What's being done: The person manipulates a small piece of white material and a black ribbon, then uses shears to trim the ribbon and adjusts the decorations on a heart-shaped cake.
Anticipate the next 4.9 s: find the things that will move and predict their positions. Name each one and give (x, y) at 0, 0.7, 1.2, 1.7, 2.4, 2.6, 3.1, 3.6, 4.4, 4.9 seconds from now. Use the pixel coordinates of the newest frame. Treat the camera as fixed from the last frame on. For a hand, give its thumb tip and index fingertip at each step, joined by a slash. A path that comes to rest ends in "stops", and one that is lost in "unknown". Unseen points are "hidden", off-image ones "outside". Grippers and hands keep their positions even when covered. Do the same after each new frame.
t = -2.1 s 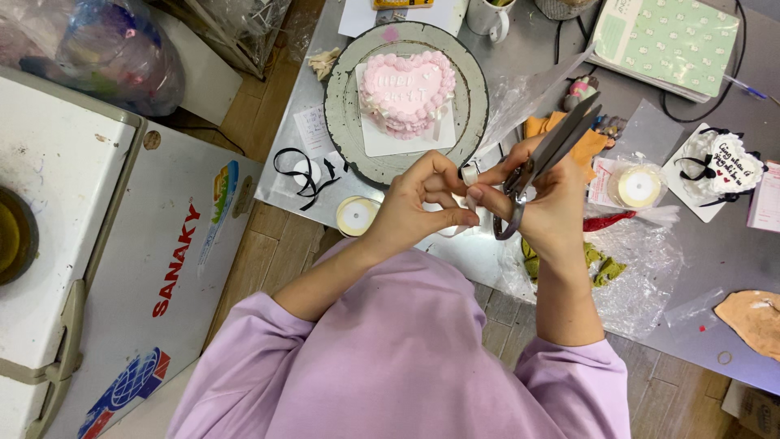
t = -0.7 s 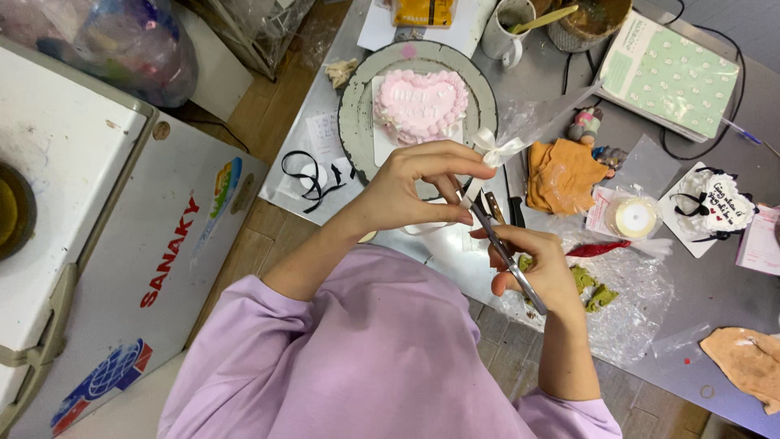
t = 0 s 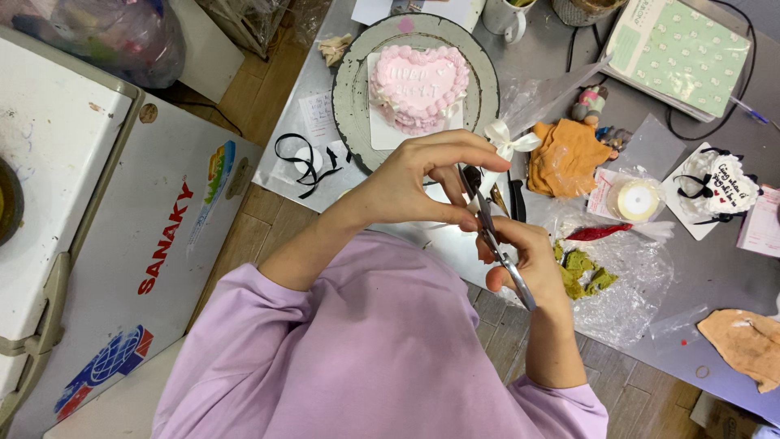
metal shears: (494, 240) (484, 249) (464, 251) (449, 232) stops
small white ribbon bow: (507, 145) (507, 166) (454, 178) (460, 185) (464, 197) (468, 193) (474, 188) (457, 177) (483, 192) (438, 152)
left hand: (467, 226)/(500, 174) (464, 243)/(498, 193) (445, 214)/(452, 197) (449, 212)/(451, 207) (454, 186)/(470, 175) (458, 186)/(468, 177) (461, 178)/(464, 168) (444, 172)/(447, 162) (375, 188)/(371, 169) (366, 175)/(356, 149)
right hand: (492, 284)/(472, 229) (476, 289)/(462, 246) (469, 264)/(471, 243) (473, 213)/(471, 198) (470, 205)/(478, 189) (476, 198)/(482, 183) (487, 192)/(494, 184) (460, 191)/(456, 180) (486, 199)/(487, 197) (444, 154)/(448, 156)

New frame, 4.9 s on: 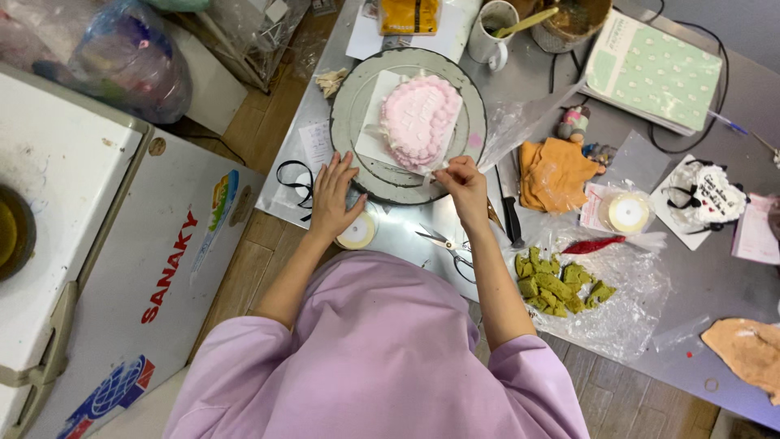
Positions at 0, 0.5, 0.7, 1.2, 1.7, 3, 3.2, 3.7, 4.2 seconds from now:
length of white ribbon: hidden hidden hidden hidden hidden (370, 233) (356, 240) (333, 233) (331, 224)
left hand: (365, 197)/(355, 172) (352, 189)/(349, 167) (348, 187)/(347, 163) (349, 187)/(348, 163) (348, 185)/(347, 162) (321, 215)/(316, 218) (315, 212)/(308, 214) (340, 216)/(340, 205) (344, 213)/(352, 202)
right hand: (438, 175)/(442, 177) (431, 166)/(433, 165) (427, 162)/(434, 163) (431, 158)/(440, 155) (438, 167)/(441, 162) (378, 237)/(378, 234) (360, 242)/(360, 239) (335, 244)/(340, 247) (337, 252)/(346, 226)

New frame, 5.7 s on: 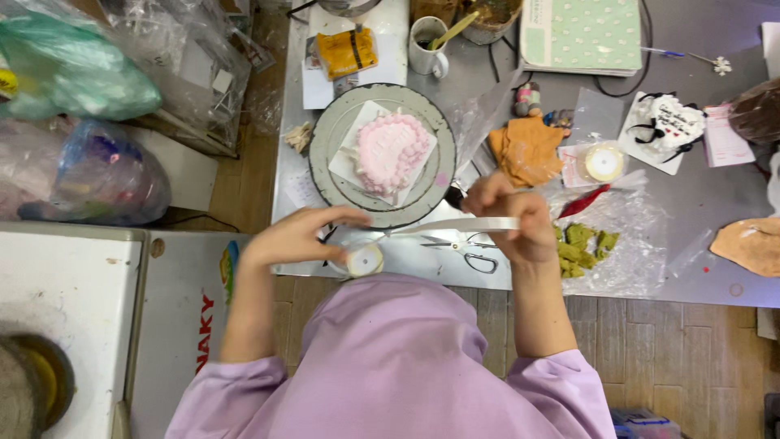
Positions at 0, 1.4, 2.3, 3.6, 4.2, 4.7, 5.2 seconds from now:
length of white ribbon: (457, 224) (404, 214) (390, 226) (392, 230) (390, 226) stops
cream ribbon spool: (363, 260) hidden hidden (322, 251) (322, 251) hidden hidden
left hand: (345, 258)/(368, 214) (383, 222)/(392, 211) (365, 241)/(375, 229) (374, 248)/(393, 222) (375, 230)/(369, 201) (384, 233)/(369, 204) (367, 216)/(366, 209)
right hand: (528, 224)/(512, 240) (420, 234)/(420, 231) (407, 221)/(405, 225) (401, 243)/(401, 229) (406, 225)/(400, 218) (399, 222)/(412, 217) (402, 226)/(416, 223)

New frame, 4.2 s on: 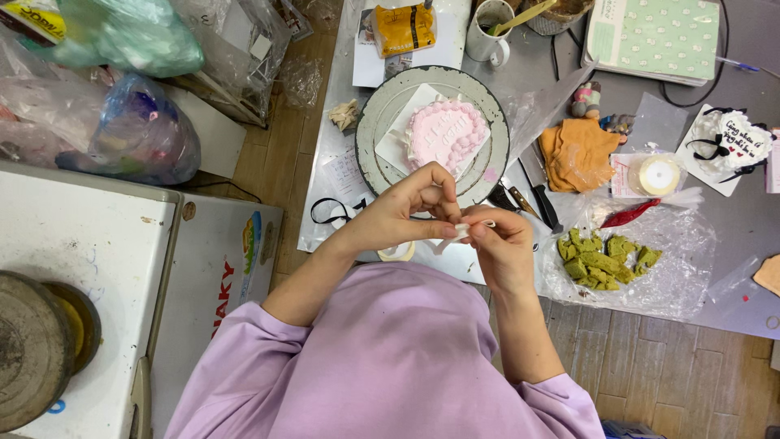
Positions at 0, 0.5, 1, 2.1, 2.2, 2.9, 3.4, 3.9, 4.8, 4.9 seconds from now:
length of white ribbon: (463, 230) (477, 233) (478, 229) (468, 224) (467, 224) (485, 226) (501, 224) (497, 220) (493, 224) (491, 223)
left hand: (453, 234)/(448, 204) (468, 241)/(454, 209) (454, 222)/(452, 214) (458, 235)/(446, 180) (457, 230)/(444, 177) (466, 234)/(459, 209) (465, 239)/(467, 202) (470, 223)/(487, 209) (477, 218)/(483, 205) (477, 218)/(482, 207)
right hand: (476, 229)/(470, 222) (480, 229)/(496, 226) (485, 234)/(501, 232) (461, 234)/(469, 229) (460, 234)/(466, 228) (477, 235)/(475, 225) (496, 226)/(501, 217) (488, 227)/(496, 230) (483, 232)/(493, 232) (479, 230)/(490, 219)

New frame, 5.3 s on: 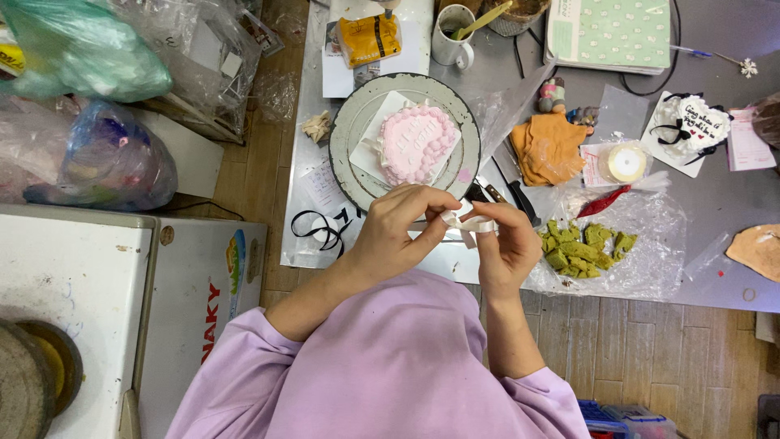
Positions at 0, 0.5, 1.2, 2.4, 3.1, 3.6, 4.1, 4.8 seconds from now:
length of white ribbon: (464, 224) (468, 232) (466, 229) (480, 234) (461, 229) (469, 217) (464, 226) (453, 221)
left hand: (447, 215)/(449, 204) (447, 223)/(449, 211) (450, 224)/(451, 212) (446, 250)/(432, 206) (447, 226)/(461, 214) (451, 212)/(445, 206) (442, 214)/(439, 198) (439, 214)/(431, 212)
right hand: (481, 223)/(482, 206) (480, 214)/(495, 206) (478, 208)/(494, 211) (507, 210)/(537, 217) (471, 217)/(494, 222) (477, 210)/(502, 216) (477, 221)/(506, 233) (462, 214)/(491, 219)

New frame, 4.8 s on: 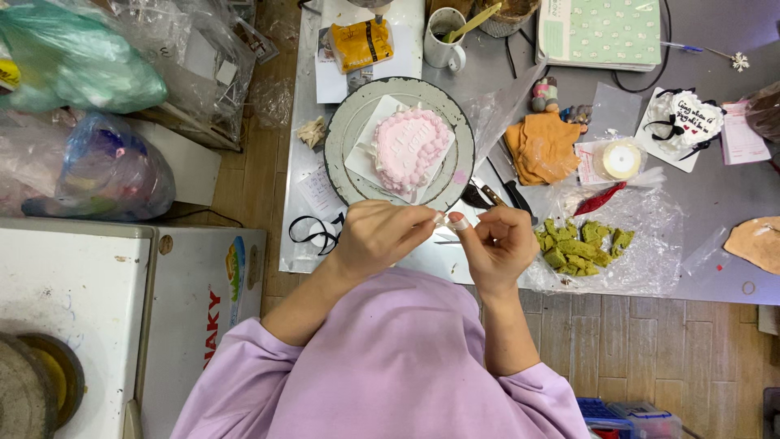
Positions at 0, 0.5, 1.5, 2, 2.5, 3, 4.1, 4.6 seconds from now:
length of white ribbon: (448, 222) (464, 222) (466, 218) (464, 209) (462, 223) (473, 240) (483, 220) (465, 214)
left hand: (434, 216)/(426, 213) (448, 218)/(442, 208) (450, 209)/(431, 217) (445, 203)/(428, 213) (451, 204)/(441, 197) (459, 223)/(450, 205) (463, 258)/(456, 240) (449, 243)/(455, 231)
right hand: (457, 214)/(487, 218) (478, 213)/(509, 224) (477, 209)/(506, 225) (473, 202)/(499, 225) (470, 223)/(483, 213) (497, 268)/(509, 221) (486, 224)/(498, 215) (503, 267)/(497, 253)

